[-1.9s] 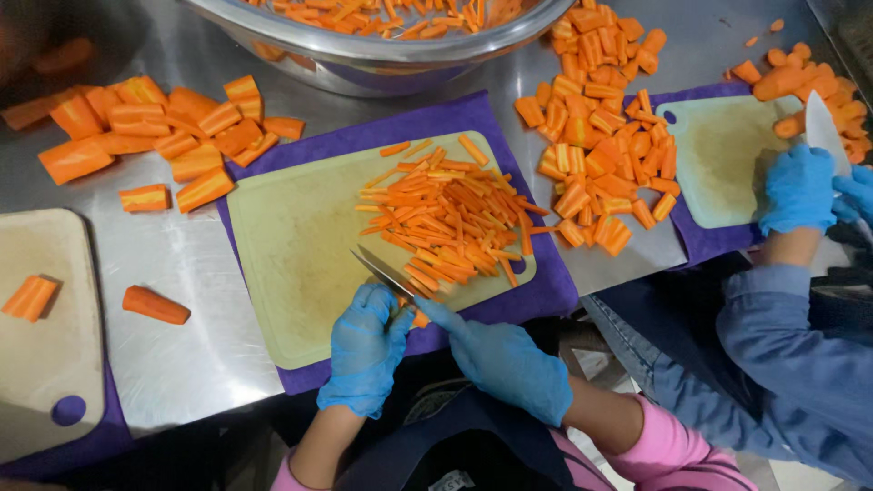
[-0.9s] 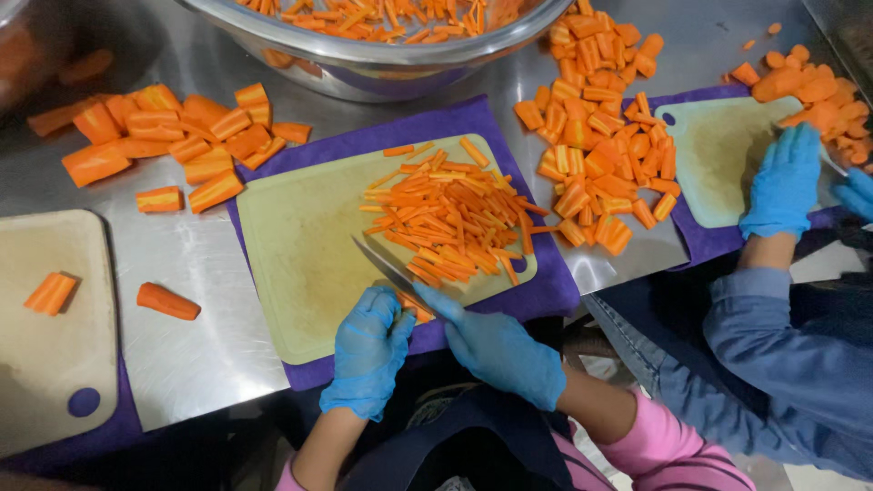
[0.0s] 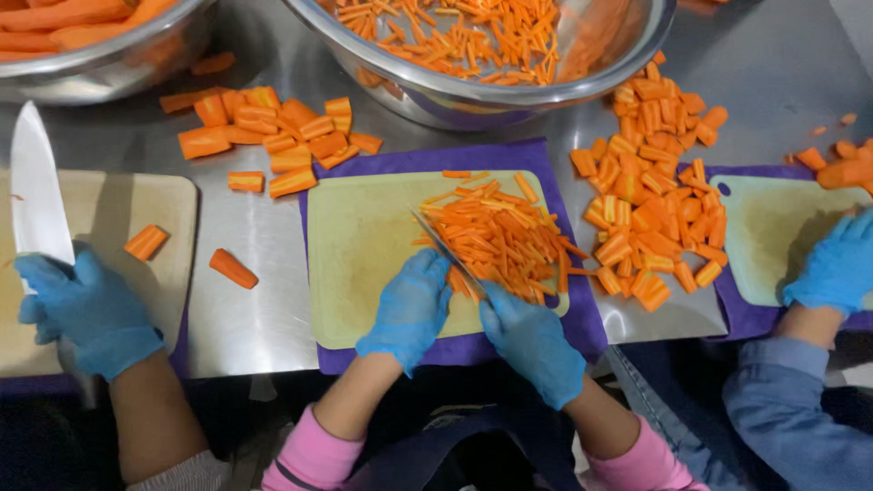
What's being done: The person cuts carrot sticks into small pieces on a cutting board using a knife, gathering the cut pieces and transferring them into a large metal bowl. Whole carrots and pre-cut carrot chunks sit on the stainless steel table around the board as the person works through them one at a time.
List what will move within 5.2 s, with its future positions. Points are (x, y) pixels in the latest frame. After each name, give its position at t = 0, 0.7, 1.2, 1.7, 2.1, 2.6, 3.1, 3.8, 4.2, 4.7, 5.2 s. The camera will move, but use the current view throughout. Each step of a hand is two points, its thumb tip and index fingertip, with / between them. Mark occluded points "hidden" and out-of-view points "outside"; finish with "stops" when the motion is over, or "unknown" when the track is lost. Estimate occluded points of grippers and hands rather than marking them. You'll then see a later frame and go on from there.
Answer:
kitchen knife: (461, 267) (442, 315) (454, 308) (464, 320) (453, 302) (440, 302) (453, 310) (456, 313) (453, 319) (448, 327) (452, 329)
long carrot slab: (292, 183) (365, 264) (447, 320) (460, 325) (462, 324) (459, 328) (460, 325) (457, 325) (453, 325) (445, 328) (443, 332)
left hand: (451, 286)/(450, 262) (349, 282)/(355, 251) (440, 327)/(425, 307) (457, 331)/(444, 313) (456, 329)/(443, 317) (455, 332)/(446, 305) (452, 330)/(447, 278) (450, 327)/(439, 271) (450, 337)/(444, 283) (454, 344)/(440, 290) (455, 348)/(440, 292)
right hand: (482, 308)/(481, 285) (473, 352)/(469, 329) (487, 363)/(483, 319) (522, 384)/(493, 331) (490, 353)/(472, 305) (494, 359)/(462, 316) (501, 369)/(478, 318) (485, 355)/(467, 305) (494, 374)/(476, 321) (494, 381)/(468, 329) (492, 376)/(473, 331)

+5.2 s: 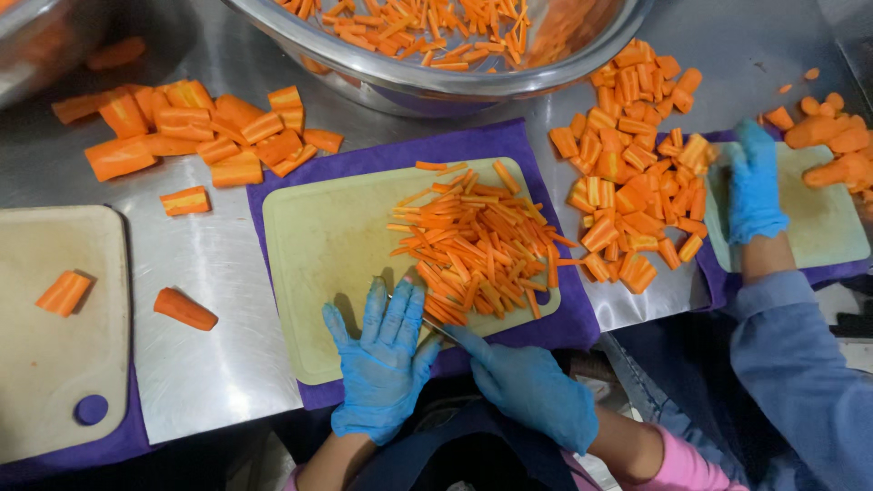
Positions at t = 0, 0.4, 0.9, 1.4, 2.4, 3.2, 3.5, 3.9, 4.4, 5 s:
kitchen knife: (432, 322) (440, 318) (442, 318) (432, 329) (437, 294) (427, 297) (431, 298) (442, 312) (452, 323) (435, 313)
short carrot slab: (186, 202) (186, 202) (186, 202) (186, 202) hidden (442, 328) stops
left hand: (437, 342)/(416, 288) (435, 337)/(414, 275) (436, 337)/(416, 276) (437, 345)/(422, 281) (172, 177)/(171, 169) (416, 342)/(421, 312) (435, 332)/(425, 312) (441, 336)/(423, 307) (447, 350)/(438, 318) (441, 350)/(431, 320)
right hand: (478, 366)/(454, 322) (477, 361)/(465, 322) (487, 365)/(475, 331) (470, 355)/(471, 347) (476, 334)/(472, 317) (470, 349)/(462, 313) (484, 355)/(468, 309) (507, 368)/(477, 323) (519, 383)/(482, 341) (496, 371)/(462, 331)

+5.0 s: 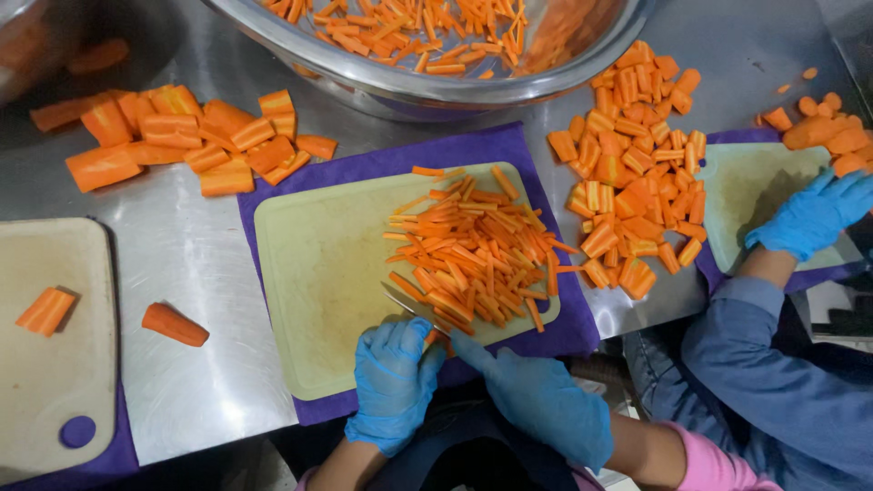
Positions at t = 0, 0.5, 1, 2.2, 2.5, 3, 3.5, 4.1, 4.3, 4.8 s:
kitchen knife: (431, 316) (429, 311) (425, 315) (434, 300) (408, 297) (414, 293) (417, 301) (415, 303) (416, 307) (411, 310)
narrow carrot chunk: (207, 158) (207, 158) (207, 158) hidden hidden (423, 352) (438, 342) (441, 343) (429, 336) hidden
left hand: (438, 355)/(427, 325) (438, 345)/(426, 322) (434, 341)/(423, 333) (198, 141)/(200, 111) (178, 150)/(168, 124) (416, 343)/(393, 316) (433, 333)/(421, 322) (427, 335)/(424, 325) (435, 337)/(428, 328) (427, 345)/(422, 333)
right hand: (493, 374)/(458, 335) (491, 373)/(462, 330) (478, 365)/(456, 320) (469, 338)/(461, 314) (446, 336)/(444, 314) (457, 340)/(447, 305) (472, 368)/(449, 317) (474, 363)/(446, 317) (474, 362)/(439, 320) (469, 363)/(433, 323)

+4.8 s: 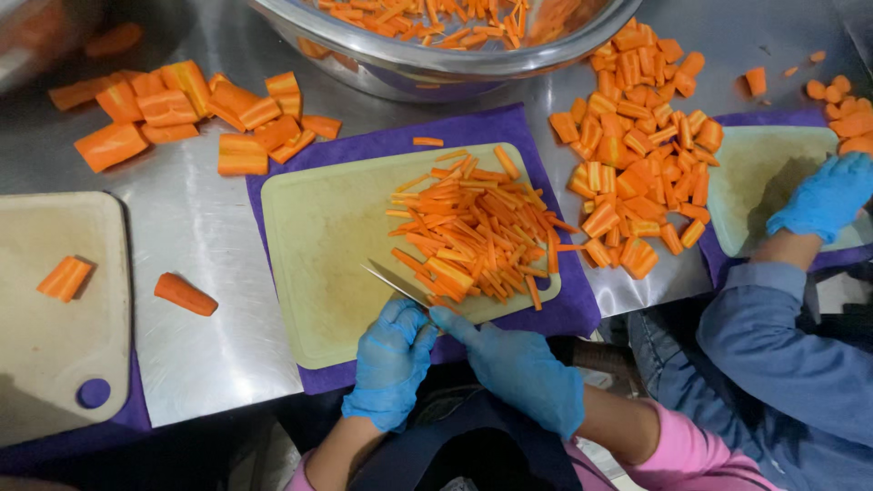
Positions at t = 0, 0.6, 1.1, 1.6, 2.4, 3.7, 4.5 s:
kitchen knife: (416, 296) (406, 291) (415, 276) (409, 284) (404, 282) (413, 275) (418, 299)
wide carrot slab: (243, 154) (243, 154) (240, 146) (336, 231) (413, 309) (425, 320) (423, 315)
left hand: (432, 328)/(426, 317) (425, 322)/(414, 312) (269, 157)/(231, 129) (322, 243)/(306, 204) (423, 312)/(404, 300) (436, 339)/(407, 306) (417, 324)/(406, 314)
right hand: (473, 348)/(438, 309) (463, 343)/(432, 303) (449, 318)/(444, 296) (440, 314)/(438, 296) (458, 325)/(424, 284) (461, 335)/(445, 286) (461, 344)/(458, 319)

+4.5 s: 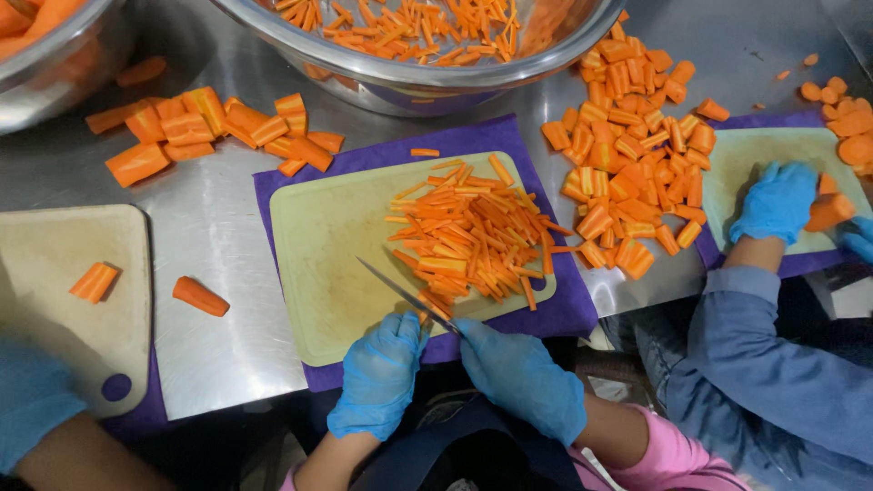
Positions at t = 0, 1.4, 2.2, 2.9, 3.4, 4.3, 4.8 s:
kitchen knife: (423, 307) (417, 295) (407, 302) (393, 310) (393, 311) (395, 314) (385, 307)
wide carrot slab: (424, 318) (420, 320) (417, 322) (407, 323) (401, 316) stops
left hand: (422, 331)/(411, 322) (421, 336)/(410, 325) (413, 336)/(405, 335) (400, 340)/(397, 329) (394, 346)/(397, 332) (394, 350)/(397, 328) (394, 327)/(386, 322)
right hand: (465, 350)/(462, 326) (457, 342)/(459, 325) (452, 345)/(456, 335) (443, 350)/(445, 342) (447, 354)/(444, 341) (447, 353)/(443, 341) (429, 344)/(431, 331)

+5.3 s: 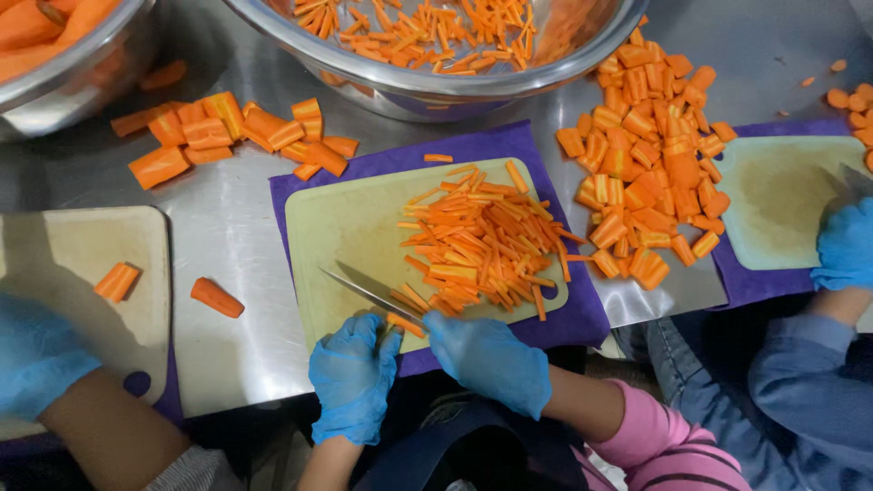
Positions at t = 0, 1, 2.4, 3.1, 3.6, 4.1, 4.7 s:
kitchen knife: (391, 303) (405, 312) (477, 221) (509, 218) (523, 194) (495, 224) (527, 223)
large pale green cutting board: (423, 259) (423, 259) (423, 259) (378, 282) (402, 274) stops
pile of thin carrot sticks: (486, 241) (486, 241) (431, 257) (433, 263) (442, 259) (443, 262) (457, 259)
left hand: (396, 332)/(380, 321) (407, 333)/(364, 276) (431, 192)/(414, 160) (278, 355)/(236, 339) (418, 188)/(415, 148) (387, 227)/(376, 204) (316, 381)/(292, 373)
right hand: (437, 342)/(441, 333) (443, 345)/(447, 333) (504, 270)/(495, 238) (522, 250)/(519, 225) (533, 223)/(530, 205) (516, 257)/(507, 224) (534, 247)/(539, 254)

